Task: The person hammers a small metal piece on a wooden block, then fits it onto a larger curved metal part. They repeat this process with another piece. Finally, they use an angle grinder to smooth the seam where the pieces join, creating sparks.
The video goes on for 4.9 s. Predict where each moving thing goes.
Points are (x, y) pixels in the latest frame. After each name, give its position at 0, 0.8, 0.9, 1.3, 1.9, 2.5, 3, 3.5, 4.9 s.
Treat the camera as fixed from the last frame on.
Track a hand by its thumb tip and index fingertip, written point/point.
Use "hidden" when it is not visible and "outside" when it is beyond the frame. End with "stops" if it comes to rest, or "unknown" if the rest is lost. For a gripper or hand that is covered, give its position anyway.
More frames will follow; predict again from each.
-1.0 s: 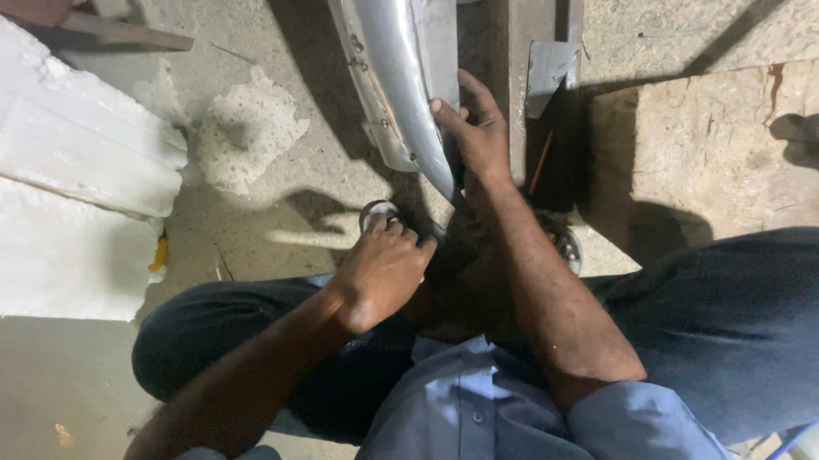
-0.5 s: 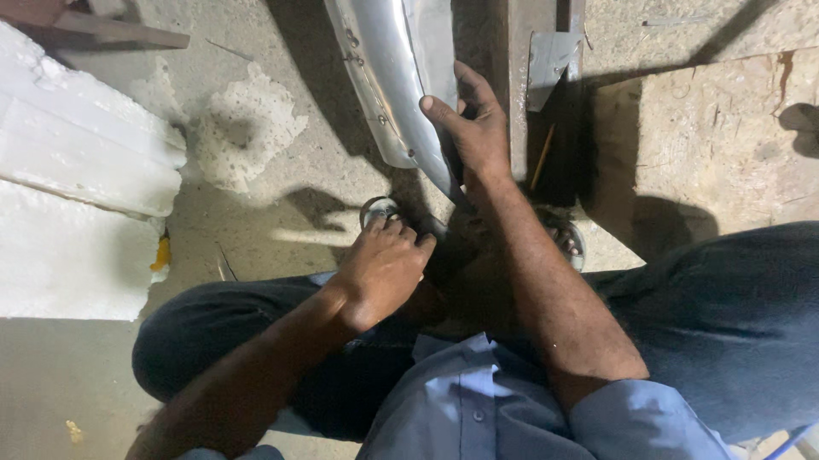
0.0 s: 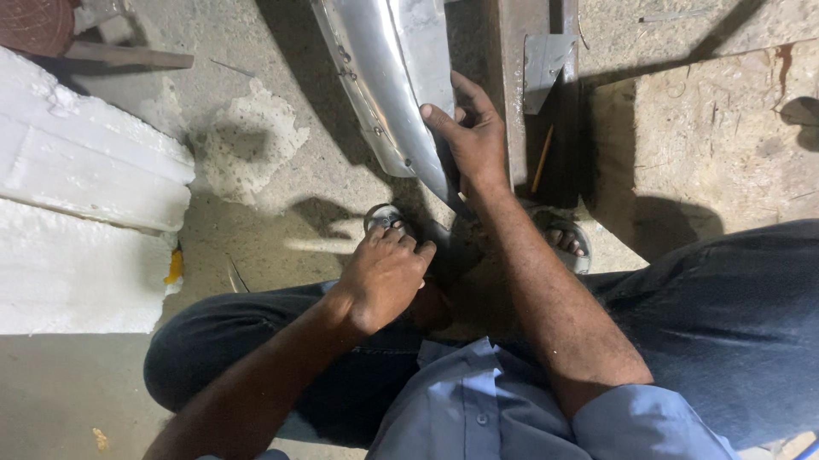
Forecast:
large curved metal part: (394, 87) (393, 89) (392, 89) (393, 88) (386, 66) (384, 66) (385, 66) (385, 70) (375, 53)
left hand: (419, 278)/(416, 250) (410, 271)/(418, 237) (415, 271)/(420, 237) (411, 271)/(419, 237) (416, 270)/(420, 235) (416, 271)/(421, 232) (411, 266)/(419, 231) stops

